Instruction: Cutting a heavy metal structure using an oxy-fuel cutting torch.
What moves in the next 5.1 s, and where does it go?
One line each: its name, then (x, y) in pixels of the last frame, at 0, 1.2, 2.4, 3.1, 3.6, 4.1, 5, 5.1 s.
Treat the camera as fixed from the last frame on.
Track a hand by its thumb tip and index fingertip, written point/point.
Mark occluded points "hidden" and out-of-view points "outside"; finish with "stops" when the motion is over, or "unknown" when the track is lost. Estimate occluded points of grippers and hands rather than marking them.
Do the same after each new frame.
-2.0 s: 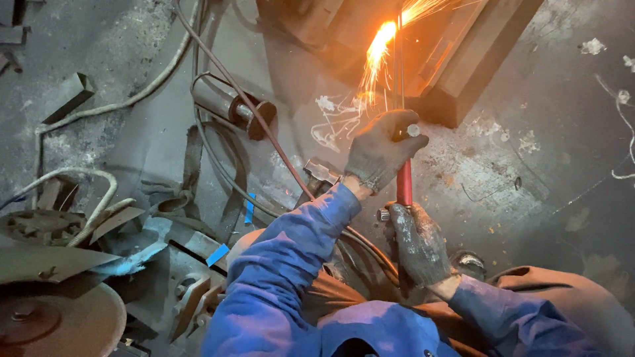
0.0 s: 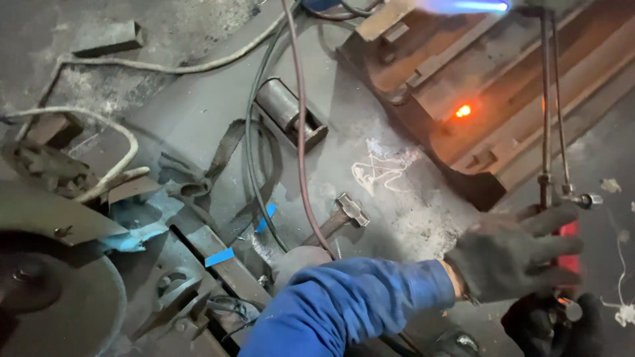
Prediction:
oxy-fuel cutting torch with red handle: (566, 220) (559, 224) (560, 226) (483, 250) (455, 246) (450, 244) stops
left hand: (573, 290)/(571, 251) (565, 314)/(544, 284) (543, 308)/(554, 301) (531, 270)/(529, 210) (490, 246)/(488, 228) (477, 242)/(478, 227) stops

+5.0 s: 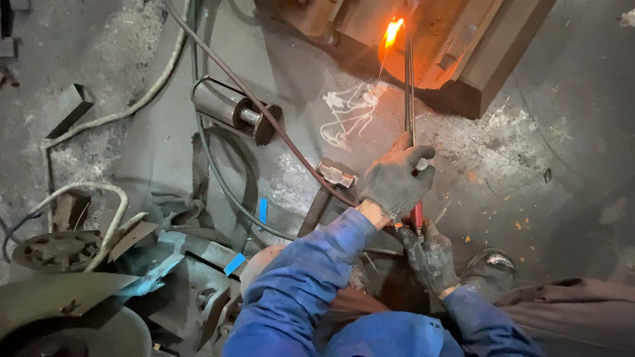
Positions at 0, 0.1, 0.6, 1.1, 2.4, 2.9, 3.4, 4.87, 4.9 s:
oxy-fuel cutting torch with red handle: (416, 178) (415, 179) (413, 178) (411, 178) (412, 176) (413, 175) (423, 181) (230, 242) (230, 241)
short sledge hammer: (323, 196) (323, 196) (323, 196) (323, 196) (323, 196) (323, 196) (323, 196) (349, 168) (351, 166)
left hand: (430, 169)/(431, 155) (429, 169)/(431, 154) (427, 171)/(429, 154) (429, 170)/(427, 155) (431, 169)/(427, 156) (431, 168)/(427, 154) (442, 172)/(440, 152) (241, 248)/(238, 222) (240, 248)/(238, 222)
right hand: (402, 230)/(410, 217) (402, 230)/(409, 217) (400, 230)/(408, 219) (401, 230)/(407, 217) (401, 230)/(407, 216) (402, 228)/(409, 216) (404, 236)/(412, 228) (334, 186)/(339, 192) (337, 183)/(342, 187)

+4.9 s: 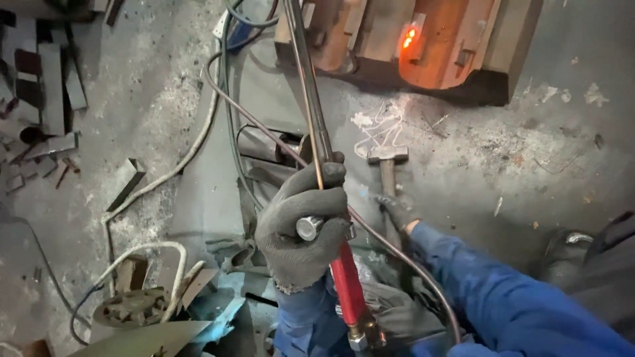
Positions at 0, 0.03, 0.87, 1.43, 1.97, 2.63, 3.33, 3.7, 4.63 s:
oxy-fuel cutting torch with red handle: (331, 218) (331, 217) (358, 170) (369, 150) (376, 156) (366, 155) (386, 141) (386, 145) (393, 140)
short sledge hammer: (388, 178) (390, 176) (470, 37) (479, 70) (427, 82) (441, 71) (446, 92) (515, 35) (438, 79)
left hand: (342, 222)/(336, 197) (341, 223)/(336, 198) (367, 174)/(365, 150) (376, 159)/(375, 133) (384, 161)/(383, 137) (372, 157)/(371, 133) (392, 151)/(393, 125) (393, 153)/(394, 130) (396, 149)/(400, 129)
right hand: (377, 199)/(383, 206) (380, 194)/(385, 199) (445, 77)/(453, 76) (453, 106)/(456, 106) (416, 115)/(427, 112) (421, 111)/(433, 112) (433, 129)/(443, 126) (453, 63)/(460, 56) (422, 114)/(432, 115)

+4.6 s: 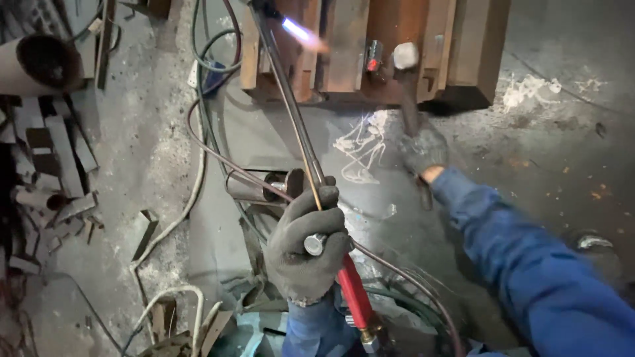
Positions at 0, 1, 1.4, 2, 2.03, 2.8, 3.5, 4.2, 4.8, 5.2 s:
oxy-fuel cutting torch with red handle: (332, 228) (343, 228) (341, 224) (351, 219) (352, 220) (333, 227) (436, 192) (473, 180) (482, 193) (470, 192)
short sledge hammer: (409, 96) (416, 70) (421, 116) (408, 90) (404, 73) (430, 166) (478, 185) (444, 174) stops
left hand: (338, 236)/(337, 218) (352, 233)/(348, 215) (351, 236)/(346, 216) (363, 225)/(355, 204) (363, 225)/(356, 204) (342, 226)/(335, 205) (458, 174)/(450, 161) (492, 165)/(481, 144) (485, 195)/(479, 159) (480, 182)/(464, 139)
right hand: (398, 137)/(411, 134) (395, 116)/(407, 103) (417, 161)/(433, 164) (400, 134)/(414, 127) (396, 124)/(409, 103) (421, 202)/(420, 207) (480, 215)/(506, 199) (494, 289)/(484, 261) (508, 276)/(499, 271) (488, 263)/(471, 261)

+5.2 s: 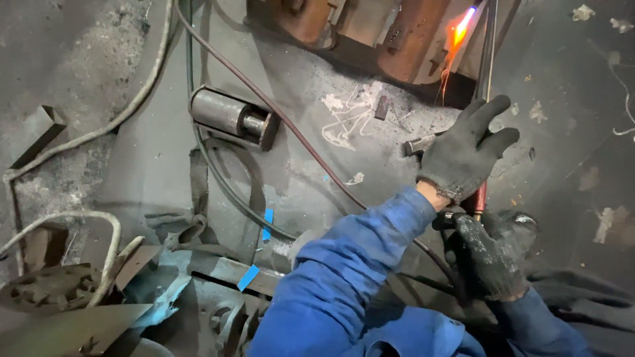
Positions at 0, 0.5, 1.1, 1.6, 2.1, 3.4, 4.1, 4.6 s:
oxy-fuel cutting torch with red handle: (480, 154) (471, 146) (465, 144) (457, 139) (456, 136) (450, 130) (445, 124) (445, 130)
left hand: (514, 136)/(503, 100) (500, 127)/(494, 96) (488, 122)/(487, 101) (480, 115)/(478, 95) (480, 114)/(477, 94) (473, 105)/(470, 88) (468, 100)/(465, 84) (468, 102)/(465, 85)
right hand: (462, 222)/(445, 221) (463, 217)/(448, 212) (454, 211)/(442, 210) (449, 213)/(444, 211) (445, 210)/(438, 207) (440, 211)/(430, 206) (429, 204)/(419, 201) (421, 202)/(413, 197)

